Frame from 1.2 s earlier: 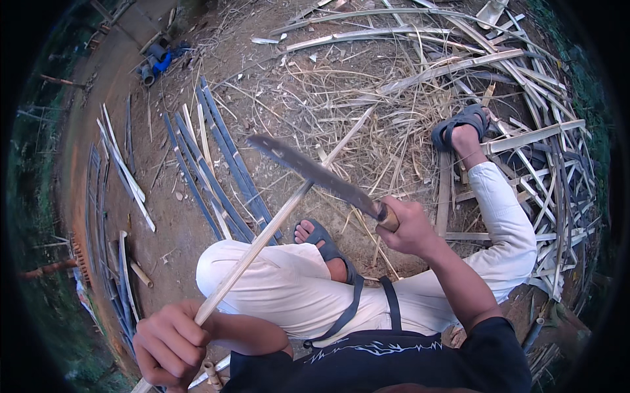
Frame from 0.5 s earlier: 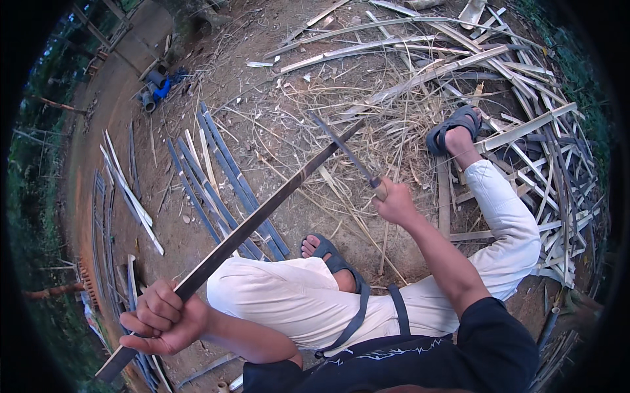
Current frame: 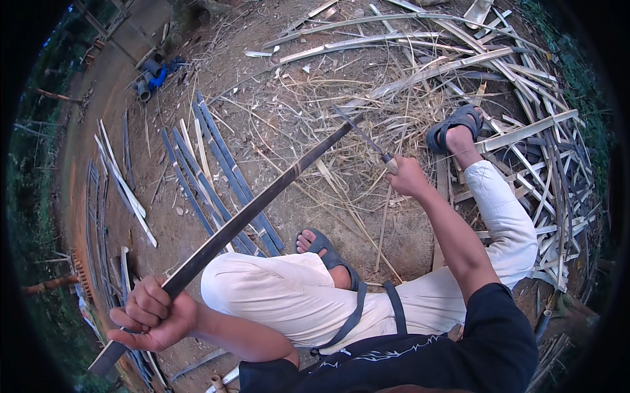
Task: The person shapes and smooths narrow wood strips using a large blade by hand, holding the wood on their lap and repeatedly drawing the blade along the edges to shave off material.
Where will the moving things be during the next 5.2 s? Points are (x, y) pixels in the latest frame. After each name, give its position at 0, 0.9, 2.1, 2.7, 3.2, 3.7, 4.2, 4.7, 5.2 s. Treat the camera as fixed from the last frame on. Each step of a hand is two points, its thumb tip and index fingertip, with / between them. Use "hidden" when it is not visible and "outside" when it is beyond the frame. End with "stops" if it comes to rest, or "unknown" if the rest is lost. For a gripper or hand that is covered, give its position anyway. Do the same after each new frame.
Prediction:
long bamboo strip with dark outer skin: (246, 214) (241, 214) (244, 214) (232, 217) (189, 234) (190, 225) (198, 215) (215, 194) (215, 193)
large wooden-handled cleaver with holes in blade: (369, 140) (257, 261) (276, 241) (338, 161) (398, 154) (398, 163) (398, 172) (398, 173) (392, 183)
left hand: (109, 335)/(141, 330) (133, 352)/(140, 309) (133, 357)/(144, 306) (133, 344)/(149, 294) (126, 326)/(137, 278) (127, 311)/(130, 265) (123, 296)/(130, 274) (208, 310)/(202, 291) (235, 279)/(234, 262)
right hand: (390, 176)/(394, 167) (326, 266)/(325, 252) (340, 266)/(340, 248) (361, 216)/(365, 203) (402, 199)/(407, 193) (409, 202)/(414, 196) (405, 212)/(411, 201) (402, 207)/(410, 203) (400, 215)/(406, 212)

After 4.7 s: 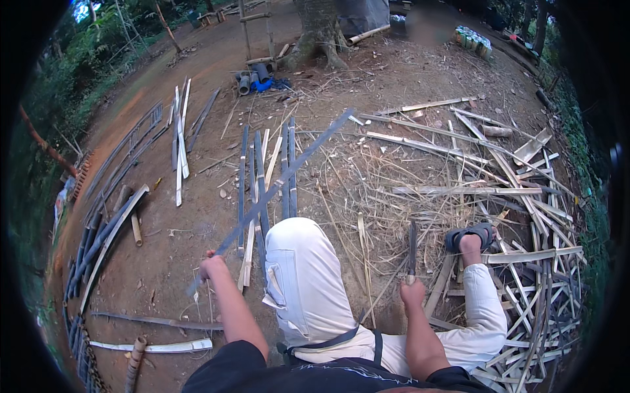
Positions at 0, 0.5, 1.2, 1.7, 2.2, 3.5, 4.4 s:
long bamboo strip with dark outer skin: (266, 198) (266, 198) (268, 178) (268, 178) (268, 178) hidden hidden
large wooden-handled cleaver with holes in blade: (412, 255) (405, 259) (393, 199) (353, 191) (366, 167) (419, 187) (447, 252)
left hand: (196, 278)/(202, 261) (236, 271)/(245, 258) (398, 201)/(390, 207) (369, 208)/(372, 211) (394, 233)/(398, 213) (403, 258)/(408, 232) outside
right hand: (404, 283)/(412, 283) (401, 287)/(406, 287) (390, 262)/(404, 249) (383, 270)/(399, 254) (387, 249)/(409, 242) (415, 279)/(423, 263) (423, 279)/(423, 280)

